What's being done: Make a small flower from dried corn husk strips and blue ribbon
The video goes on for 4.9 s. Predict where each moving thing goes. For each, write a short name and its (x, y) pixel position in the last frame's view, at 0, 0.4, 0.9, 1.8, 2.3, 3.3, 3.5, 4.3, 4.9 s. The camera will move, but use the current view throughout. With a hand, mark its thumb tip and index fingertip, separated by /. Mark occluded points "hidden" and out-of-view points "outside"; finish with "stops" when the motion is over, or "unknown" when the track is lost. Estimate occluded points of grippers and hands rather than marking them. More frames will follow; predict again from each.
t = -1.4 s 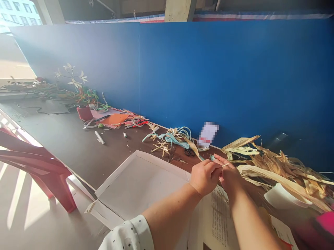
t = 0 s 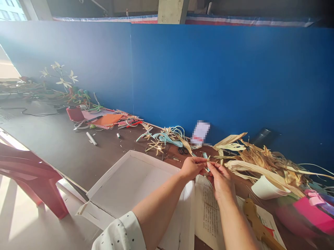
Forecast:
small twisted corn husk piece: (208, 161) (208, 161) (206, 162) (207, 166) (207, 165) (213, 167) stops
left hand: (209, 163)/(210, 161) (211, 163)/(211, 162) (209, 159)/(208, 162) (208, 160)/(205, 163) (208, 164)/(209, 167) (216, 170)/(213, 171) (213, 169)/(212, 171) (211, 172)/(210, 170) (209, 171)/(208, 170)
right hand: (208, 163)/(209, 163) (207, 162)/(209, 163) (203, 162)/(206, 163) (211, 161)/(211, 161) (210, 161)/(210, 162) (216, 161)/(217, 164) (216, 161)/(218, 166) (216, 161)/(216, 163) (215, 161)/(214, 163)

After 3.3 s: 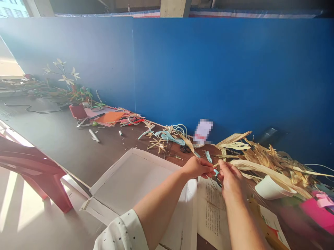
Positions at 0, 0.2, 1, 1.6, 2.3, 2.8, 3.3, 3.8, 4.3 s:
left hand: (219, 169)/(216, 169) (216, 167)/(215, 169) (214, 171)/(212, 169) (212, 170)/(210, 169) (215, 169)/(212, 167) (215, 170)/(211, 166) (212, 169)/(210, 169) (217, 171)/(213, 170) (219, 165)/(213, 169)

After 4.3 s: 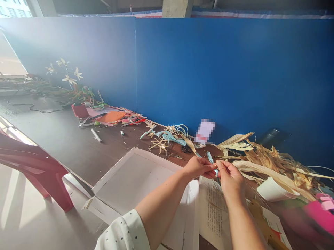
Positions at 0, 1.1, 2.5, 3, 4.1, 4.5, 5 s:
left hand: (221, 165)/(215, 170) (221, 167)/(214, 169) (215, 170)/(214, 170) (214, 168)/(213, 170) (220, 164)/(213, 168) (221, 166)/(213, 169) (219, 164)/(212, 168)

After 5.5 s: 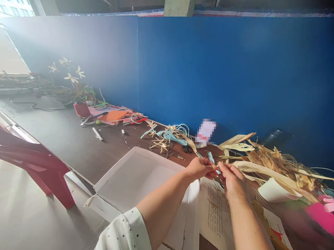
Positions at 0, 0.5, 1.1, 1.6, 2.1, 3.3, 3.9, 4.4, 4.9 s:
small twisted corn husk piece: (217, 167) (215, 166) (216, 166) (217, 168) (217, 167) (215, 165) (216, 164) (209, 165) (211, 168)
left hand: (222, 167)/(216, 171) (221, 165)/(215, 168) (221, 168)/(216, 170) (217, 173)/(216, 172) (220, 170)/(217, 170) (221, 167)/(216, 168) (219, 166)/(216, 166) (211, 161)/(210, 162) (211, 161)/(210, 162)
right hand: (219, 162)/(221, 164) (217, 163)/(217, 165) (216, 163)/(217, 166) (219, 163)/(220, 165) (221, 162)/(221, 164) (218, 163)/(219, 164) (219, 162)/(218, 163) (244, 159)/(243, 156) (241, 174)/(241, 173)

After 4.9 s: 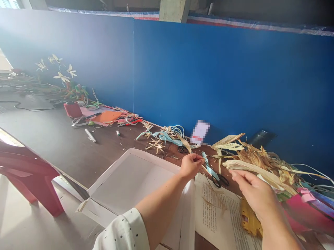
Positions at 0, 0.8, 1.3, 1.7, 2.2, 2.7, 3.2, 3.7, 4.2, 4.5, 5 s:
small twisted corn husk piece: (205, 167) (204, 166) (205, 166) (207, 168) (208, 162) (208, 164) (209, 166) (209, 166) (209, 165) (212, 165) (214, 167)
thin corn husk strip: (211, 205) (211, 205) (211, 205) (211, 205) (211, 205) (211, 205) (211, 205) (211, 205) (211, 205) (211, 205) (215, 199)
left hand: (205, 160)/(204, 161) (207, 157)/(203, 159) (209, 157)/(205, 160) (211, 159)/(207, 162) (212, 162)/(208, 164) (214, 165)/(209, 167) (217, 166)/(210, 168) (216, 166)/(210, 168) (215, 165)/(210, 168) (215, 165)/(212, 168) (216, 167)/(213, 170)
right hand: (231, 172)/(232, 171) (219, 183)/(217, 187) (221, 173)/(219, 173) (225, 178)/(224, 179) (210, 158)/(210, 159) (210, 161)/(210, 163) (210, 161)/(210, 164) (211, 161)/(210, 164) (212, 160)/(211, 163) (233, 171)/(231, 170) unknown

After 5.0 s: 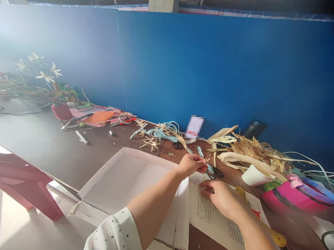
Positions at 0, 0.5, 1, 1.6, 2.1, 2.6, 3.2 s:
thin corn husk strip: (208, 191) (212, 186) (212, 169) (211, 165) (211, 162) (210, 162) (212, 159)

